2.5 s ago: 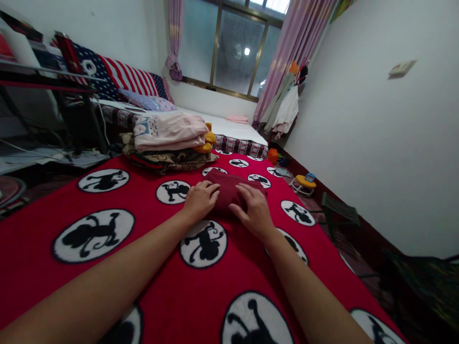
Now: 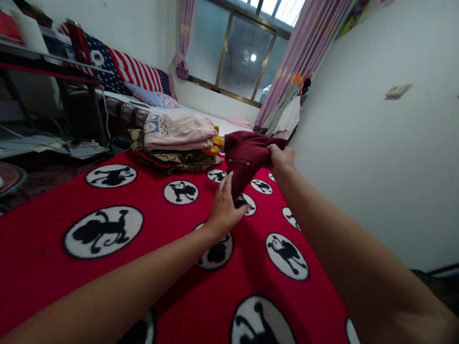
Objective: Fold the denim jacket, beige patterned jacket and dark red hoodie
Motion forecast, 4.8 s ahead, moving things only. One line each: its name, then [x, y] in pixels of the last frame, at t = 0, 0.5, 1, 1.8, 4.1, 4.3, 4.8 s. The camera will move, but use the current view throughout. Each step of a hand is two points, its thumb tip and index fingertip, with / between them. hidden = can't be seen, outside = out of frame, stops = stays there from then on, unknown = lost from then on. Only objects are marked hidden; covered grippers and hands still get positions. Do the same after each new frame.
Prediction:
dark red hoodie: [246, 160] [256, 206] [258, 204] [260, 202] hidden [272, 166] [258, 170]
left hand: [247, 203]/[235, 172] [227, 199]/[231, 202] [241, 212]/[243, 205] [238, 207]/[237, 209] [236, 202]/[240, 197] stops

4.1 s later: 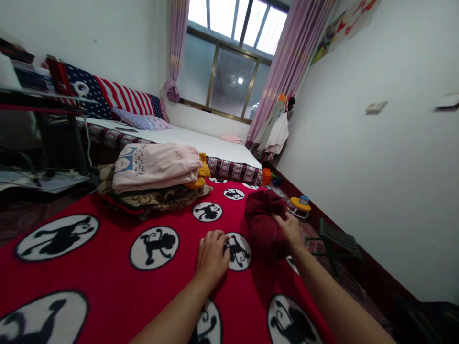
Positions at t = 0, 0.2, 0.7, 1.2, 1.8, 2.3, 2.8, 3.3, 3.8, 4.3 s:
dark red hoodie: hidden [266, 194] [251, 199] [255, 199] stops
pale pink printed sweatshirt: [157, 165] [157, 165] [157, 165] [157, 165] [157, 165] [157, 165] [157, 165] [157, 165] [165, 162] [173, 164]
left hand: [226, 250]/[231, 242] [226, 250]/[231, 244] [228, 250]/[232, 244] [228, 251]/[232, 244] [229, 250]/[232, 244] [216, 240]/[220, 226] [219, 271]/[229, 263] [159, 203]/[169, 197] [162, 174]/[150, 160] [170, 132]/[162, 132]

